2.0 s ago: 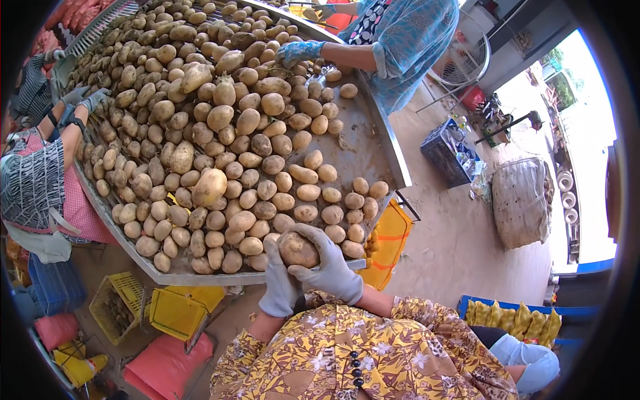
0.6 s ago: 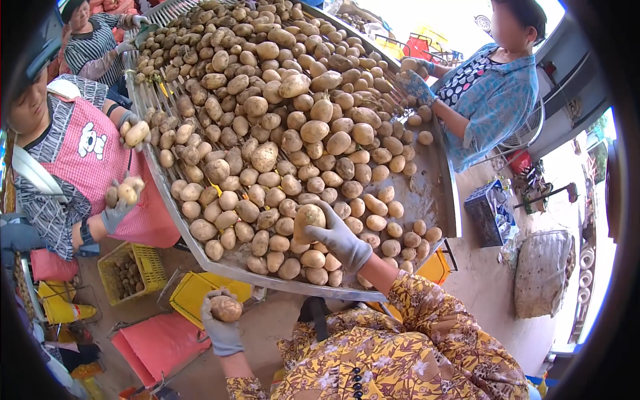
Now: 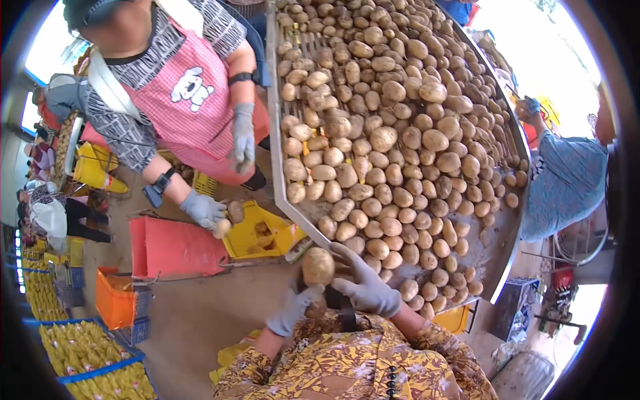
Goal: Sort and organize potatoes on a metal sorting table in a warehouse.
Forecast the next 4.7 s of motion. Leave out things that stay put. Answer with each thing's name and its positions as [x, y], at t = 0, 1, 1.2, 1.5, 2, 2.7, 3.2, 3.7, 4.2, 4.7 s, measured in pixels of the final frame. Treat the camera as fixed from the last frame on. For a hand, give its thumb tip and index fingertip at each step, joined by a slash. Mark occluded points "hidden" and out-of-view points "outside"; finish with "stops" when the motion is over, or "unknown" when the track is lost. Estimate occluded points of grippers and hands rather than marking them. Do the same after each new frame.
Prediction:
brown blemished potato: [316, 305] hidden hidden hidden [336, 283] hidden hidden hidden hidden hidden
large pale potato: [318, 267] [361, 266] [372, 271] [392, 277] [432, 321] hidden hidden hidden hidden hidden
large lobed potato: hidden hidden hidden hidden [487, 238] [487, 238] [484, 258] [456, 327] hidden hidden
left hand: [322, 293]/[315, 271] [363, 288]/[349, 250] [367, 290]/[356, 252] [385, 296]/[383, 258] [346, 258]/[351, 258] [214, 214]/[217, 212] [337, 258]/[335, 238] [406, 311]/[422, 287] [422, 302]/[436, 280] [429, 287]/[446, 266]
right hand: [333, 284]/[331, 247] [371, 261]/[361, 245] [381, 255]/[370, 248] [406, 259]/[394, 254] [449, 311]/[440, 306] [446, 289]/[454, 281] [451, 262]/[464, 257] [427, 332]/[435, 329] [454, 304]/[463, 300] [451, 314]/[455, 308]

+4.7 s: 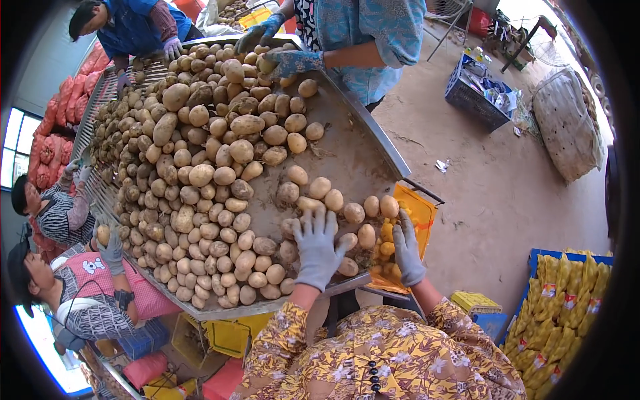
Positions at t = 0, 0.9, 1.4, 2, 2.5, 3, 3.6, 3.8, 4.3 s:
smooth oval potato: hidden hidden hidden [250, 218] hidden hidden [263, 252] [281, 270] [297, 301]
dirt-spotted potato: hidden hidden hidden hidden [269, 191] [261, 198] [261, 224] [277, 242] [289, 276]
large oval potato: hidden hidden hidden hidden hidden [399, 235] [384, 245] [395, 238] hidden
left hand: [344, 239]/[331, 212] [310, 241]/[294, 222] [316, 249]/[296, 226] [231, 213]/[244, 204] [275, 195]/[261, 189] [270, 206]/[261, 193] [260, 223]/[272, 222] [260, 243]/[283, 244] [282, 285]/[287, 263]
right hand: [396, 227]/[400, 211] [378, 241]/[388, 224] [380, 242]/[388, 225] [381, 252]/[388, 231] [388, 260]/[397, 247] [411, 235]/[401, 225] [397, 232]/[378, 231] [408, 229]/[401, 222] [283, 282]/[279, 262]

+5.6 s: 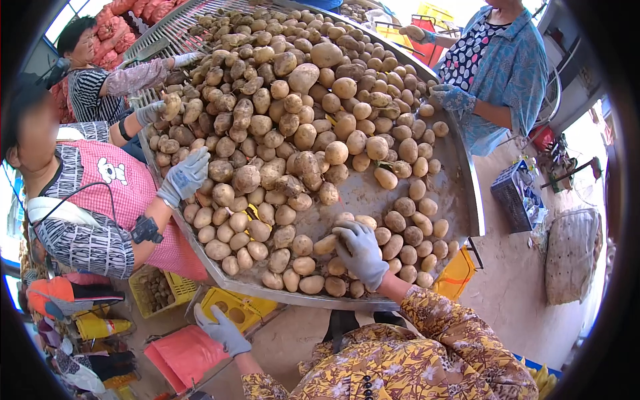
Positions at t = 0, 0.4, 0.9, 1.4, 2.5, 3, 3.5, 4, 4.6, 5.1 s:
knobbly muddy potato: [291, 188] [298, 170] [303, 164] [309, 165] [300, 346] hidden hidden hidden hidden hidden
left hand: [211, 307]/[196, 304] [297, 193]/[275, 168] [311, 172]/[290, 169] [326, 179]/[292, 151] [284, 341]/[300, 328] [160, 351]/[166, 346] [303, 324]/[304, 324] [231, 164]/[208, 160] [287, 234]/[262, 213] [373, 282]/[386, 252]
right hand: [336, 245]/[335, 231] [338, 251]/[338, 237] [341, 250]/[341, 238] [340, 249]/[340, 235] [349, 245]/[348, 232] [354, 243]/[352, 232] [345, 246]/[345, 233] [344, 246]/[346, 237] [343, 245]/[344, 234] [379, 256]/[378, 243]

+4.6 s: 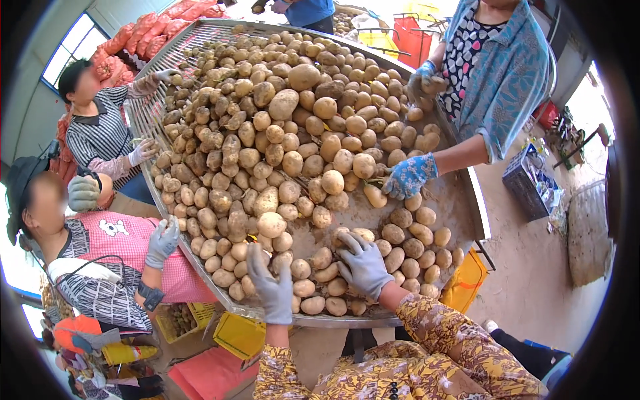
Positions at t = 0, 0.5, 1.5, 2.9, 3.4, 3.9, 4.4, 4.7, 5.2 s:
large oblong mottled potato: hidden [306, 244] [306, 244] [306, 244] [306, 250] [311, 287] [327, 310] [339, 305] [373, 299]
left hand: [285, 259]/[258, 242] [347, 309]/[354, 281] [388, 291]/[391, 257] [359, 264]/[345, 239] [311, 260]/[302, 237] [294, 287]/[318, 279] [330, 314]/[332, 306] [286, 295]/[270, 284] [374, 310]/[350, 285]
right hand: [343, 264]/[343, 253] [378, 273]/[375, 260] [450, 285]/[457, 275] [442, 290]/[435, 282] [444, 288]/[439, 281] [388, 302]/[395, 267] [339, 294]/[328, 293] [355, 275]/[335, 282] [387, 280]/[368, 279]

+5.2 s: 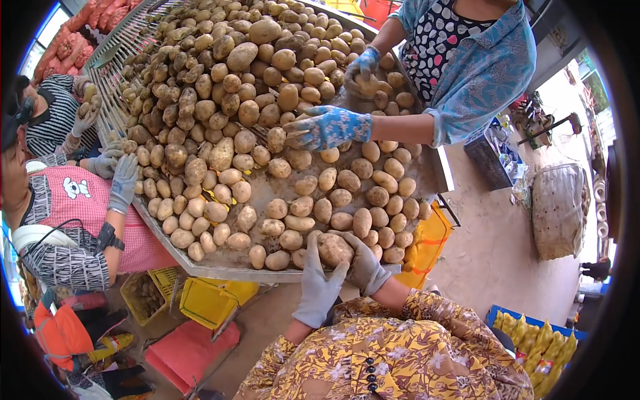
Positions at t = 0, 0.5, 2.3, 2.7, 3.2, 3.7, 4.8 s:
large oblong mottled potato: [334, 249] [343, 258] [322, 272] [322, 269] [345, 260] [362, 250] [202, 313]
left hand: [336, 262]/[309, 236] [273, 232]/[261, 216] [321, 282]/[311, 250] [318, 290]/[302, 256] [342, 276]/[331, 250] [358, 269]/[337, 241] [200, 318]/[195, 310]
right hand: [346, 231]/[326, 231] [348, 240]/[333, 240] [328, 277]/[321, 254] [319, 288]/[317, 248] [343, 243]/[335, 238] [362, 237]/[349, 236] [418, 247]/[411, 250]

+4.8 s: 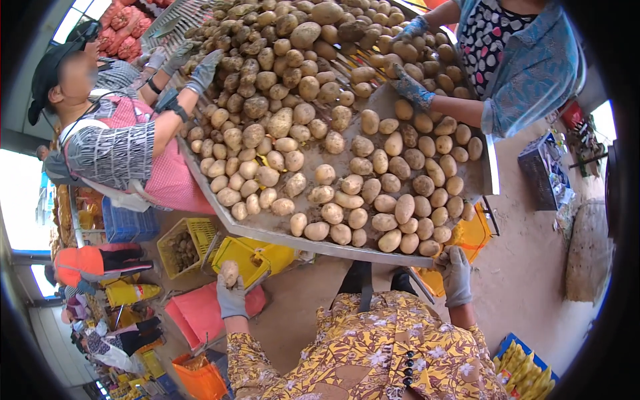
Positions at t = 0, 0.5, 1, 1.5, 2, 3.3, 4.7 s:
left hand: [226, 278]/[224, 271] [386, 256]/[385, 223] [434, 276]/[446, 254] [432, 246]/[438, 219] [456, 207]/[458, 178] [414, 135]/[404, 115] [251, 241]/[277, 239]
right hand: [451, 244]/[444, 246] [443, 244]/[438, 238] [453, 237]/[439, 231] [464, 221]/[450, 214] [470, 228]/[458, 223] [469, 232]/[461, 225] [324, 144]/[326, 122]

